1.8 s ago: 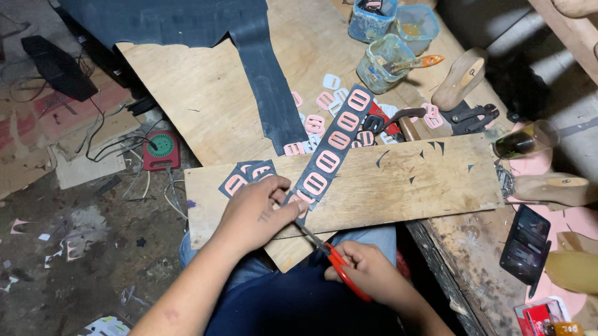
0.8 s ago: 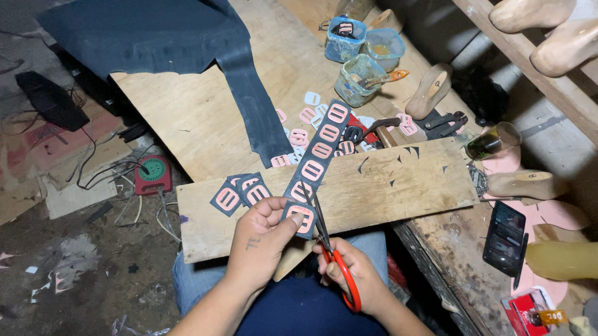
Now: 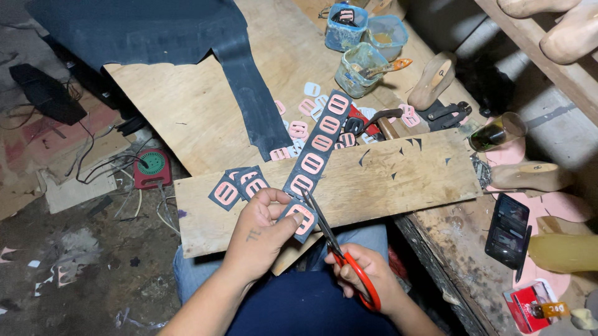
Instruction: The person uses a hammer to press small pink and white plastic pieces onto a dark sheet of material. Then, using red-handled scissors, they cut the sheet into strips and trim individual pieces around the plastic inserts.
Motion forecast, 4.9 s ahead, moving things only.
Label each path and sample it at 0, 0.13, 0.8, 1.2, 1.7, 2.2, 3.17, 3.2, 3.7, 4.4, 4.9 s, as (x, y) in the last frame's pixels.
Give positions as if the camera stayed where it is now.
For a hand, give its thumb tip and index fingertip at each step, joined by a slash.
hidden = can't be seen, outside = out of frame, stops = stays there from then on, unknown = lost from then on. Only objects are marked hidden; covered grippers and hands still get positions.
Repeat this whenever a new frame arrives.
red-handled scissors: (340, 255) (344, 254) (334, 252) (341, 258) (336, 256) (343, 261) (337, 256) (337, 257) (352, 248) (336, 250) (327, 248)
dark square piece with pink buckle: (299, 219) (296, 219) (300, 224) (297, 224) (300, 229) (297, 232) (301, 230) (300, 230) (276, 195) (268, 150) (268, 150)
dark square piece with pink buckle: (256, 188) (256, 188) (256, 188) (256, 188) (256, 188) (256, 188) (256, 188) (256, 188) (256, 188) (259, 193) (288, 210)
left hand: (298, 218)/(293, 202) (297, 217)/(296, 204) (306, 225)/(300, 203) (303, 225)/(297, 207) (306, 231)/(311, 221) (302, 234)/(310, 230) (307, 231)/(310, 227) (307, 231)/(310, 227) (284, 197)/(276, 180) (261, 203)/(253, 188) (295, 215)/(301, 204)
right hand: (343, 266)/(330, 262) (342, 266)/(332, 261) (332, 264)/(322, 255) (342, 270)/(333, 267) (330, 270)/(323, 257) (344, 274)/(337, 270) (335, 268)/(325, 261) (336, 268)/(326, 262) (348, 259)/(342, 258) (333, 263)/(330, 259) (322, 261)/(315, 249)

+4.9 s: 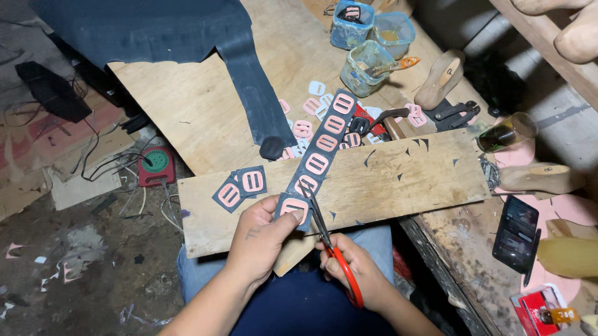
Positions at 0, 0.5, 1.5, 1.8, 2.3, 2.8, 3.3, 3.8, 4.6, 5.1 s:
red-handled scissors: (332, 248) (337, 252) (341, 258) (348, 262) (348, 263) (349, 264) (344, 259) (352, 265) (341, 264) (342, 261)
dark square piece with pink buckle: (293, 211) (302, 217) (311, 234) (308, 233) (305, 225) (302, 218) (307, 230) (302, 229) (305, 242) (309, 229)
left hand: (299, 215)/(306, 204) (304, 223)/(313, 220) (314, 242)/(319, 234) (312, 240)/(319, 234) (302, 233)/(310, 231) (302, 222)/(308, 218) (306, 233)/(314, 229) (302, 234)/(311, 232) (305, 251)/(307, 246) (312, 230)/(318, 226)
right hand: (326, 261)/(320, 250) (335, 262)/(325, 257) (337, 275)/(330, 260) (346, 273)/(337, 267) (344, 276)/(337, 270) (344, 278)/(339, 272) (342, 273)/(333, 264) (350, 282)/(347, 278) (339, 282)/(336, 272) (336, 272)/(329, 262)

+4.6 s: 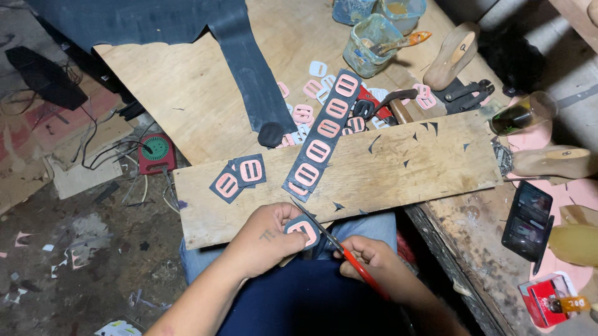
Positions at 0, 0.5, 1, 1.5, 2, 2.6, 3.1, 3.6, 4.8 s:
red-handled scissors: (343, 251) (344, 248) (347, 248) (356, 252) (355, 248) (345, 242) (339, 239) (344, 245) (347, 249)
dark square piece with pink buckle: (303, 232) (307, 218) (304, 221) (303, 225) (290, 137) stops
dark square piece with pink buckle: (250, 170) (250, 170) (250, 170) (250, 170) (251, 170) (279, 187) (306, 207) (303, 211) (297, 210)
left hand: (305, 240)/(307, 234) (312, 219)/(319, 214) (309, 224)/(319, 222) (306, 228)/(315, 216) (253, 170)/(238, 147) (284, 186)/(280, 175) (309, 206)/(305, 194) (310, 210)/(313, 204) (302, 210)/(306, 204)
right hand: (341, 270)/(338, 260) (338, 259)/(331, 249) (343, 262)/(335, 253) (354, 267)/(352, 264) (351, 261)/(346, 259) (339, 254)/(332, 243) (333, 247)/(325, 238) (339, 254)/(331, 244) (340, 266)/(340, 260)

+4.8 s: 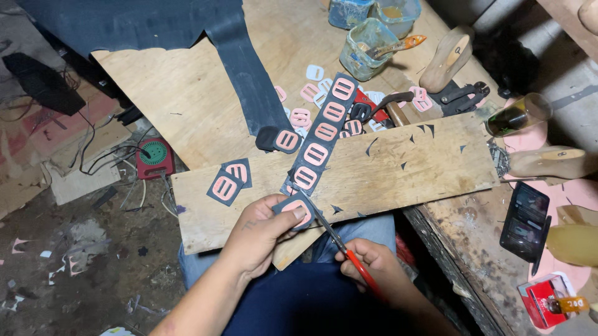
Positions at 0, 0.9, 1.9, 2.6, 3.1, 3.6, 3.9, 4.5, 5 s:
red-handled scissors: (346, 251) (343, 246) (339, 247) (346, 253) (362, 221) (368, 234) (362, 239) (354, 241) (335, 247)
dark square piece with pink buckle: (295, 213) (301, 219) (302, 218) (301, 225) (317, 244) (322, 260) (292, 195) (288, 143) (288, 143)
dark square piece with pink buckle: (224, 188) (224, 188) (224, 188) (224, 188) (224, 188) (224, 188) (224, 188) (222, 187) (253, 207)
left hand: (300, 213)/(303, 207) (307, 224)/(314, 218) (309, 219)/(314, 218) (307, 229)/(315, 230) (328, 251)/(328, 242) (331, 269)/(333, 263) (298, 198)/(293, 187) (236, 198)/(213, 175) (260, 200)/(264, 198)
right hand: (339, 268)/(339, 263) (340, 260)/(332, 252) (335, 261)/(326, 248) (342, 267)/(337, 261) (339, 249)/(346, 225) (344, 260)/(351, 237) (343, 263)/(350, 244) (339, 262)/(343, 243) (328, 266)/(325, 250)

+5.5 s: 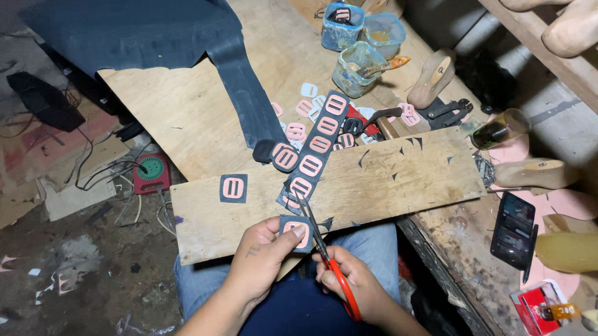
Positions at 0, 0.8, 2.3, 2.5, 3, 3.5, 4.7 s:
red-handled scissors: (328, 262) (341, 272) (346, 266) (340, 263) (331, 267) (336, 270) (335, 265)
dark square piece with pink buckle: (296, 234) (292, 241) (289, 233) (298, 238) (295, 245) (295, 247) (297, 235)
left hand: (301, 230)/(309, 229) (300, 243)/(305, 246) (296, 235)/(300, 228) (303, 241)/(305, 232) (303, 243)/(305, 242) (302, 246)/(307, 243) (303, 242)/(309, 234)
right hand: (322, 275)/(315, 263) (340, 289)/(336, 284) (343, 281)/(340, 275) (338, 278)/(328, 268) (328, 285)/(320, 271) (334, 284)/(325, 276) (331, 279)/(321, 265)

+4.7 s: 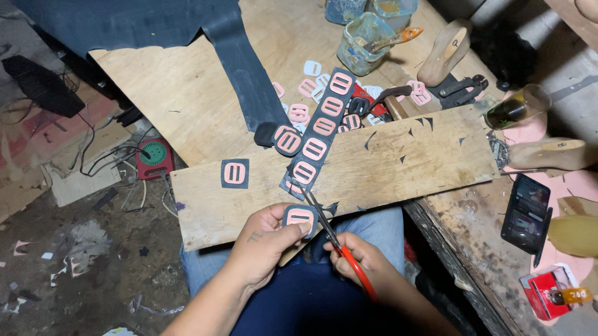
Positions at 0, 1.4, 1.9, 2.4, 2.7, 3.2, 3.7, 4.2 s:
red-handled scissors: (340, 249) (356, 246) (347, 245) (355, 272) (352, 257) (350, 254) (333, 241) (338, 247)
dark square piece with pink buckle: (300, 220) (301, 208) (285, 150) stops
dark square piece with pink buckle: (235, 174) (235, 174) (235, 174) (235, 174) (235, 174) (226, 174) (293, 208) (294, 216)
left hand: (306, 227)/(313, 219) (307, 213)/(305, 193) (330, 219)/(336, 208) (251, 192)/(258, 198) (255, 222)/(267, 212) (237, 178)/(220, 163) (298, 204)/(306, 208) (301, 212)/(308, 217)
right hand: (335, 264)/(326, 250) (351, 258)/(347, 255) (361, 261)/(334, 259) (357, 287)/(350, 285) (354, 279)/(346, 271) (347, 270)/(341, 263) (328, 258)/(318, 239) (336, 259)/(326, 251)

